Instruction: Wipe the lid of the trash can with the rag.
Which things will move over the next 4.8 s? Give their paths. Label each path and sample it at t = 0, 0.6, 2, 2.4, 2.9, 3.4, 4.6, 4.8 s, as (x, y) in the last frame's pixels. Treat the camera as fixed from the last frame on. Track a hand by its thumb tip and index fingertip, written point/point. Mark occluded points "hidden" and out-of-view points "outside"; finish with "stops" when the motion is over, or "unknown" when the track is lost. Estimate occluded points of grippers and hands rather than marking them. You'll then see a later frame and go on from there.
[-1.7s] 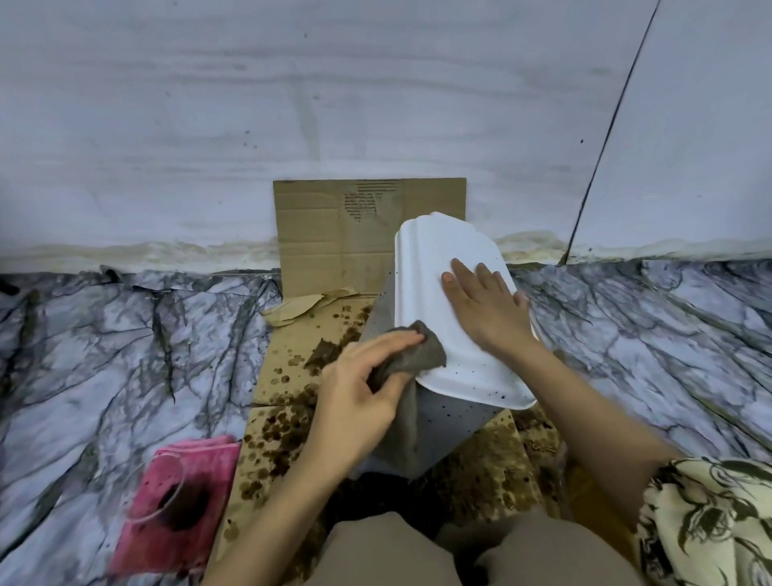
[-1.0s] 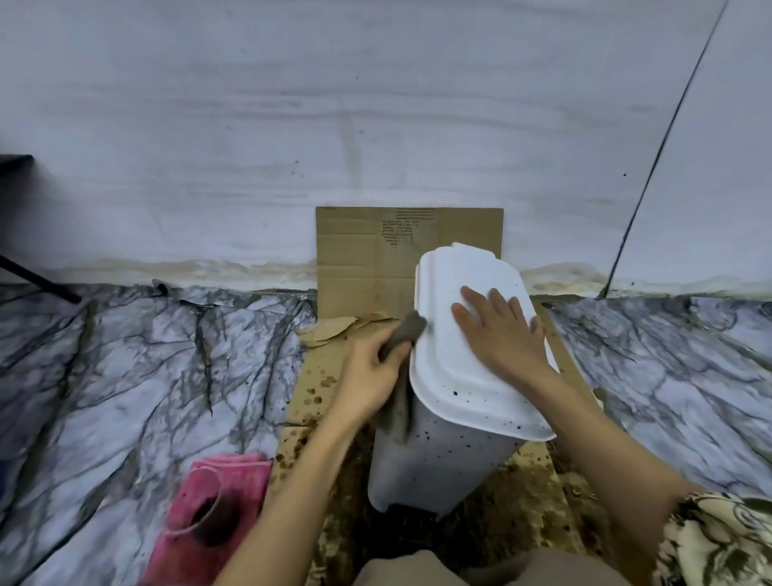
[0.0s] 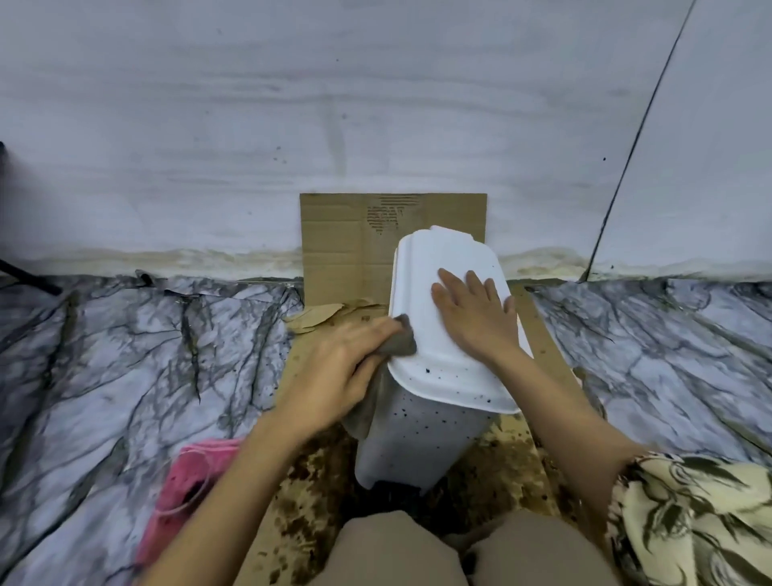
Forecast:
gray pedal trash can with white lid: (440, 356) (397, 365) stops
dark gray rag: (384, 360) (353, 407) (430, 332) (377, 333) (367, 335) (408, 339) (426, 338) (369, 327)
left hand: (379, 357)/(403, 329) (351, 374)/(362, 340) (345, 298)/(365, 289) (335, 301)/(362, 291) (343, 301)/(374, 305) (348, 298)/(371, 295) (347, 297)/(363, 291) (342, 298)/(354, 290)
right hand: (440, 291)/(443, 272) (430, 278)/(408, 289) (426, 388)/(402, 332) (351, 379)/(359, 315) (341, 399)/(340, 319) (385, 400)/(375, 324) (402, 397)/(387, 315) (335, 392)/(342, 302)

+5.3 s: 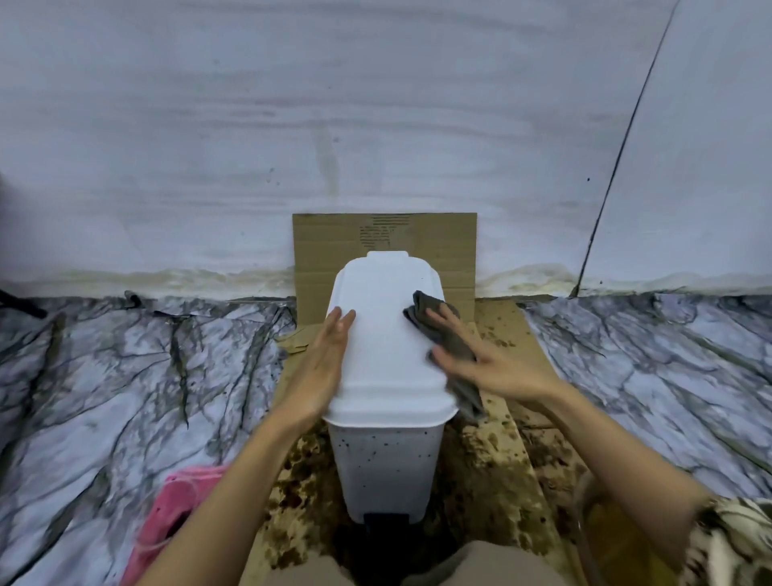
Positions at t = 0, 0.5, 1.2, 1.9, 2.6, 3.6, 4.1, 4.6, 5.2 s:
gray pedal trash can with white lid: (387, 381) (386, 383) (385, 386) (386, 386) (391, 388) (360, 387) (348, 383) (347, 372) (343, 380)
dark gray rag: (443, 344) (398, 335) (394, 374) (375, 333) (436, 372) (403, 374) (365, 361) (393, 304) (380, 355)
left hand: (342, 326)/(356, 308) (325, 321)/(343, 307) (320, 318)/(344, 307) (308, 324)/(308, 307) (351, 328)/(353, 309) (327, 306)/(329, 328) (318, 306)/(322, 305) (350, 308)/(313, 296) (333, 309)/(304, 304)
right hand: (429, 362)/(426, 305) (370, 355)/(377, 320) (379, 401)/(366, 342) (358, 325)/(336, 310) (442, 385)/(419, 371) (422, 370)/(392, 359) (383, 377)/(349, 375) (414, 324)/(382, 303) (404, 366)/(370, 358)

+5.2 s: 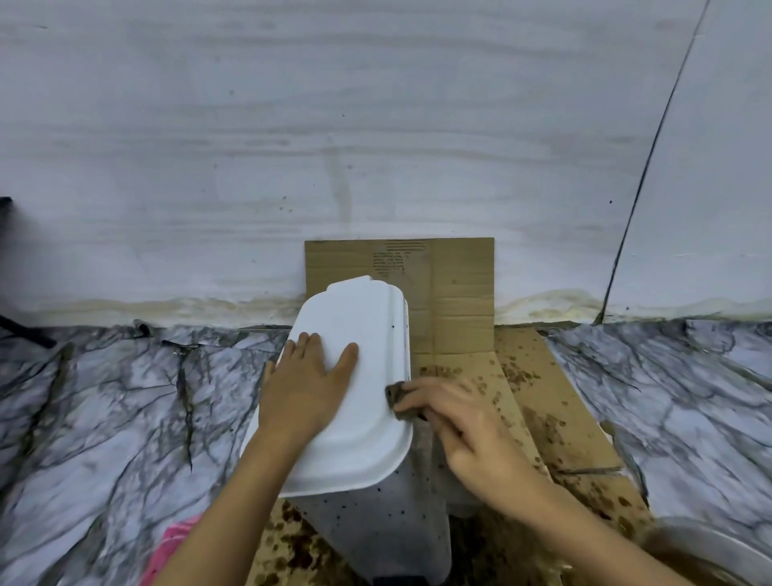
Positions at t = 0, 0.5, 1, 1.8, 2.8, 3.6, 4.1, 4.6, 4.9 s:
gray pedal trash can with white lid: (362, 429) (341, 414) (334, 414) (336, 398) (363, 397) (345, 403) (349, 408) (332, 421) (331, 426)
dark gray rag: (405, 405) (381, 302) (368, 359) (377, 340) (422, 349) (395, 360) (383, 310) (359, 397) (355, 384)
left hand: (351, 349)/(318, 341) (326, 354)/(302, 330) (309, 357)/(289, 333) (312, 353)/(290, 328) (372, 346)/(338, 319) (345, 349)/(317, 324) (326, 349)/(304, 326) (296, 351)/(282, 334) (299, 351)/(282, 336)
right hand: (433, 416)/(394, 408) (361, 294)/(357, 279) (368, 347)/(347, 346) (371, 306)/(363, 327) (422, 320)/(413, 337) (398, 340)/(384, 355) (385, 287)/(372, 291) (359, 372)/(343, 356) (359, 365)/(344, 353)

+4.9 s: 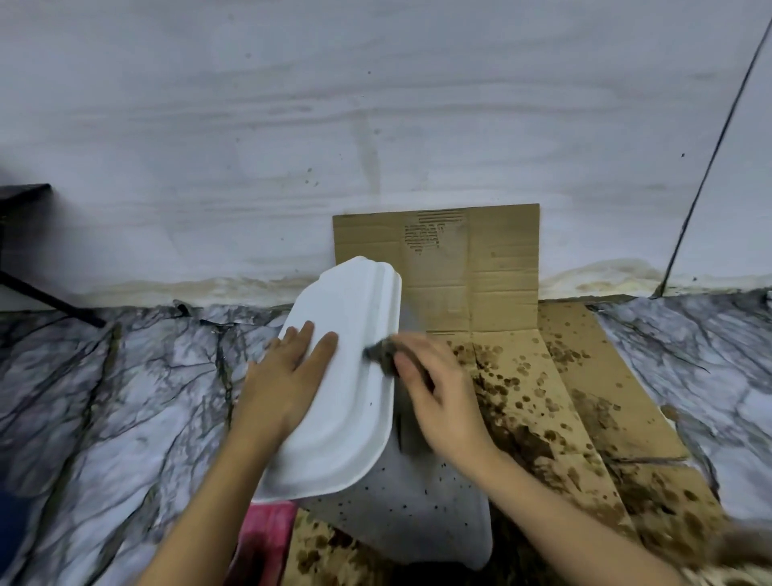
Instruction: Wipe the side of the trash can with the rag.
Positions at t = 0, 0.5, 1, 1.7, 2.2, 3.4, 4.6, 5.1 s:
gray pedal trash can with white lid: (368, 417) (382, 415) (393, 411) (371, 410) (374, 410) (374, 416) (379, 414) (389, 411)
dark gray rag: (393, 375) (441, 356) (418, 302) (401, 330) (400, 388) (478, 506) (408, 344) (472, 428)
left hand: (331, 337)/(313, 319) (356, 334)/(333, 314) (379, 342)/(381, 310) (351, 342)/(360, 312) (383, 345)/(386, 312) (348, 346)/(354, 318) (384, 344)/(389, 312) (381, 346)/(388, 317)
right hand: (398, 354)/(381, 340) (446, 336)/(435, 312) (419, 290)/(417, 276) (408, 345)/(407, 317) (399, 378)/(400, 344) (477, 494)/(485, 475) (385, 348)/(389, 314) (469, 407)/(470, 400)

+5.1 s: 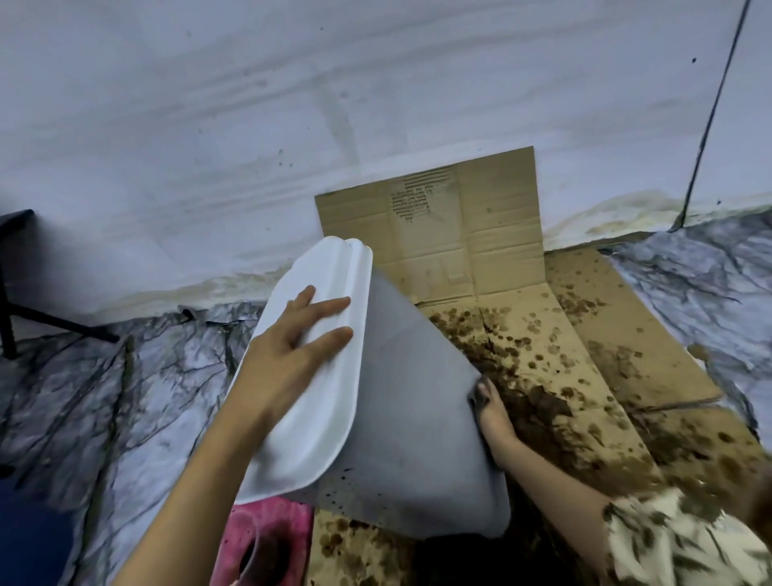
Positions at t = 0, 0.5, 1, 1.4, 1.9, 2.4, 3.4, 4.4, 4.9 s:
gray pedal trash can with white lid: (368, 399) (371, 401) (367, 399) (363, 403) (403, 406) (444, 434) (446, 365) (443, 358) (447, 357)
dark gray rag: (480, 396) (398, 400) (404, 392) (482, 427) (476, 350) (480, 372) (492, 373) (430, 466) (456, 398)
left hand: (351, 330)/(356, 297) (343, 334)/(348, 299) (340, 334)/(345, 300) (338, 332)/(342, 300) (409, 293)/(406, 270) (396, 450)/(387, 376) (401, 246)/(406, 240) (416, 252)/(400, 240) (418, 240)/(402, 233)
right hand: (473, 376)/(476, 367) (387, 414)/(388, 371) (380, 391)/(384, 352) (482, 419)/(483, 404) (499, 325)/(476, 310) (450, 376)/(431, 336) (468, 410)/(464, 355) (464, 503)/(432, 488) (450, 432)/(433, 398)

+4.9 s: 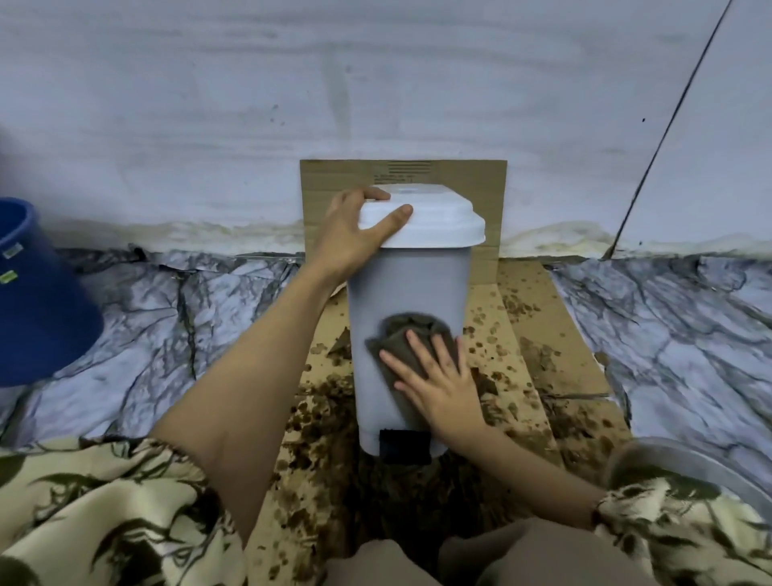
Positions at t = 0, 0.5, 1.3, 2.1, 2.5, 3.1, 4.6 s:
dark gray rag: (410, 354) (445, 419) (421, 441) (432, 437) (381, 433) (425, 376) (378, 327)
right hand: (400, 382)/(391, 352) (446, 479)/(429, 414) (439, 457)/(430, 443) (436, 451)/(435, 451) (367, 449)/(377, 440) (422, 391)/(424, 356) (360, 372)/(355, 345)

